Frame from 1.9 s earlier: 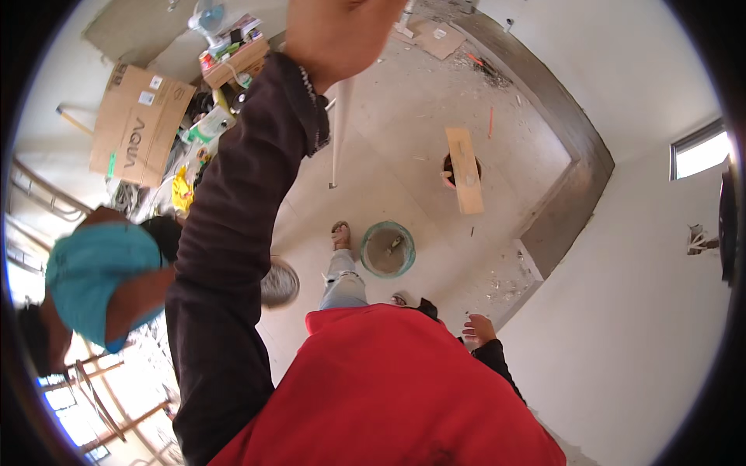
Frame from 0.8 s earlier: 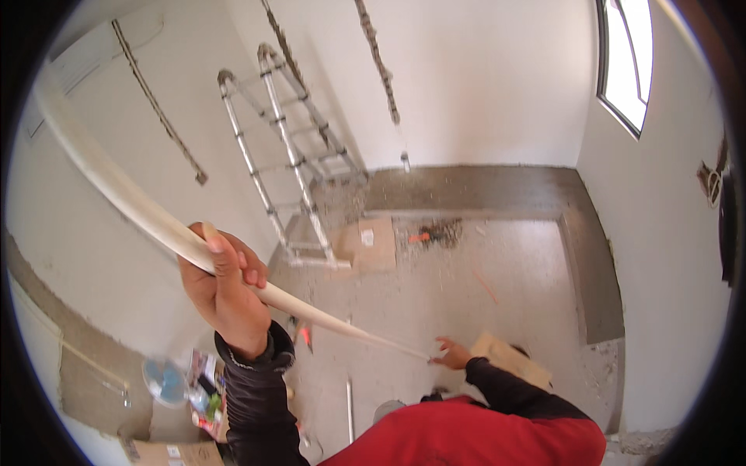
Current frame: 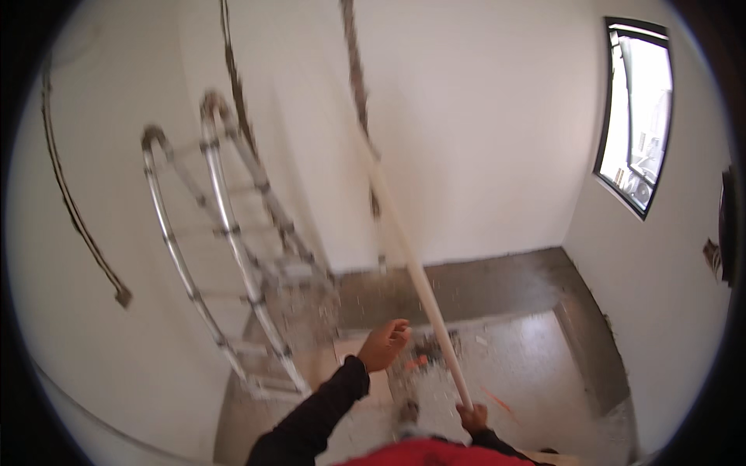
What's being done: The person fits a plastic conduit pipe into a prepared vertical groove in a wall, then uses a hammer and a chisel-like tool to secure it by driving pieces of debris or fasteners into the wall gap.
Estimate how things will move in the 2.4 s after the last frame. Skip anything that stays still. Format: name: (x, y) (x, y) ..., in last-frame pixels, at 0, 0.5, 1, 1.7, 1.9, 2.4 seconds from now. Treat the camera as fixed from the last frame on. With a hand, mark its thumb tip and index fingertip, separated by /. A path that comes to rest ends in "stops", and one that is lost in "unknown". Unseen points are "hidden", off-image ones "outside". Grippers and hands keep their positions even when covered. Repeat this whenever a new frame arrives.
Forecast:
long white plastic conduit pipe with grey elbow: (410, 256) (452, 201) (421, 100) (386, 58) (380, 49) (391, 43)
left hand: (408, 333)/(407, 325) (339, 360)/(341, 369) (349, 246)/(349, 251) (338, 77)/(333, 73) (340, 53)/(336, 47) (350, 45)/(344, 35)
right hand: (457, 407)/(465, 416) (450, 326)/(454, 338) (409, 290)/(416, 293) (393, 199)/(400, 207) (386, 184)/(389, 195) (374, 165)/(376, 174)

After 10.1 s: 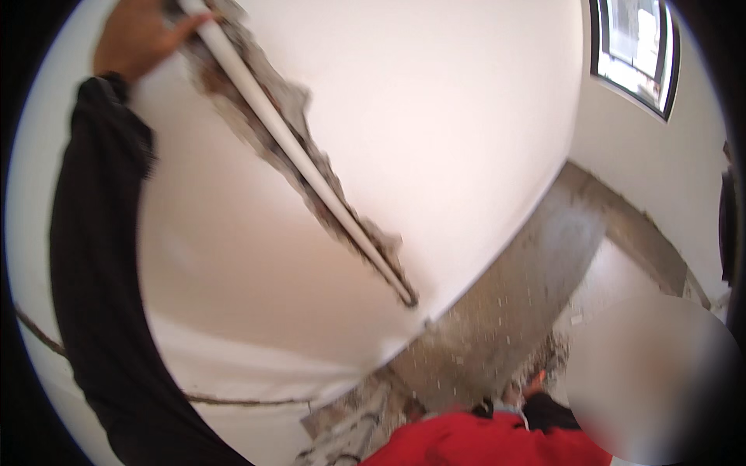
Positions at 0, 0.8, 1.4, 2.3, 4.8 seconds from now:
long white plastic conduit pipe with grey elbow: (210, 29) outside outside outside hidden
left hand: (200, 14)/outside (179, 13)/outside (204, 4)/outside (198, 1)/outside unknown
right hand: (522, 388)/(523, 389) (441, 276)/(439, 274) unknown

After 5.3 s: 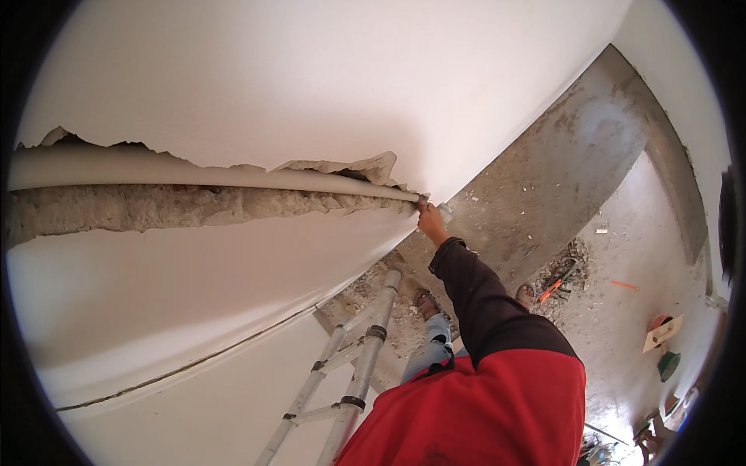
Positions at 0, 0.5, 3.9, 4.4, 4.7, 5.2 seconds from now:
right hand: (420, 201)/(421, 210) (420, 199)/(415, 195) (484, 297)/(485, 295) (504, 299)/(501, 290) (532, 324)/(532, 314) (539, 368)/(537, 363)

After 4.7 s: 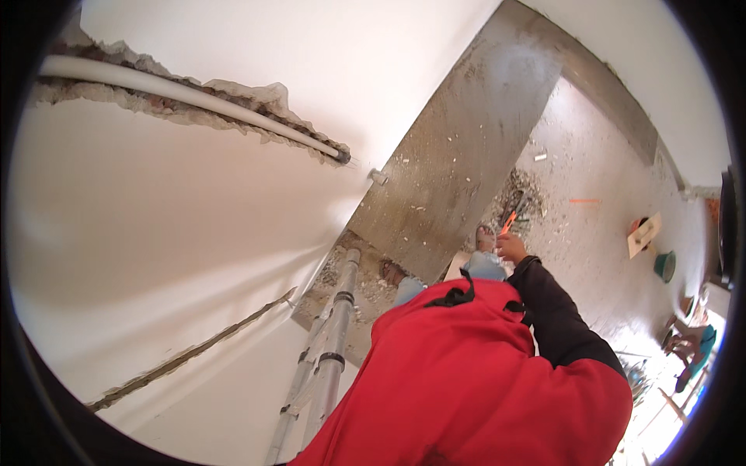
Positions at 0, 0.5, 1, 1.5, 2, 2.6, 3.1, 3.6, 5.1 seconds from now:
long white plastic conduit pipe with grey elbow: hidden (88, 78) (107, 85) (156, 111) (146, 119) (206, 99) (205, 104) (210, 96) (155, 148)
right hand: (496, 249)/(493, 240) (521, 289)/(518, 286) (472, 226)/(474, 226) (353, 164)/(358, 169) (350, 164)/(357, 166) (358, 162)/(363, 166) (350, 170)/(355, 173) (353, 164)/(355, 171) (353, 181)/(357, 187)

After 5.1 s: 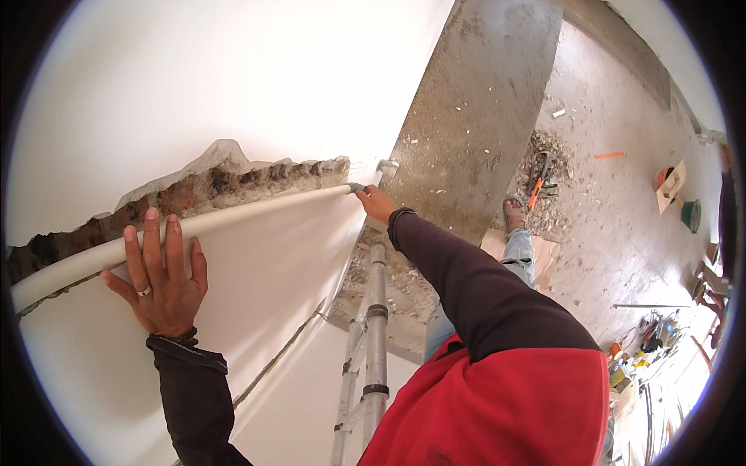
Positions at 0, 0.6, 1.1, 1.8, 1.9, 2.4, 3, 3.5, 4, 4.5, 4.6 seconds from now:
long white plastic conduit pipe with grey elbow: (122, 249) (122, 238) (214, 209) (169, 221) stops
claw hammer with orange and black handle: (540, 184) (540, 184) (540, 184) (543, 172) (538, 170) (551, 185) (480, 206) (484, 233) (462, 232) (419, 202) (455, 216)
steel chisel: (530, 177) (530, 177) (530, 177) (530, 177) (526, 175) (546, 198) (424, 215) (353, 180) (352, 177) (352, 173) (353, 170)
left hand: (186, 241)/(172, 217) (189, 243)/(174, 213) (250, 218)/(231, 190) (484, 311)/(477, 306) (483, 310)/(476, 308) (504, 246)/(501, 247) (414, 207)/(425, 208) (339, 171)/(345, 171) (339, 164)/(344, 168) stops
right hand: (358, 192)/(364, 194) (430, 224)/(433, 222) (548, 250)/(548, 251) (524, 192)/(531, 191) (519, 190)/(527, 188) (547, 206)/(548, 209) (495, 249)/(499, 227) (495, 269)/(497, 261) (462, 259)/(463, 245) (428, 228)/(437, 226) (430, 229)/(437, 226)

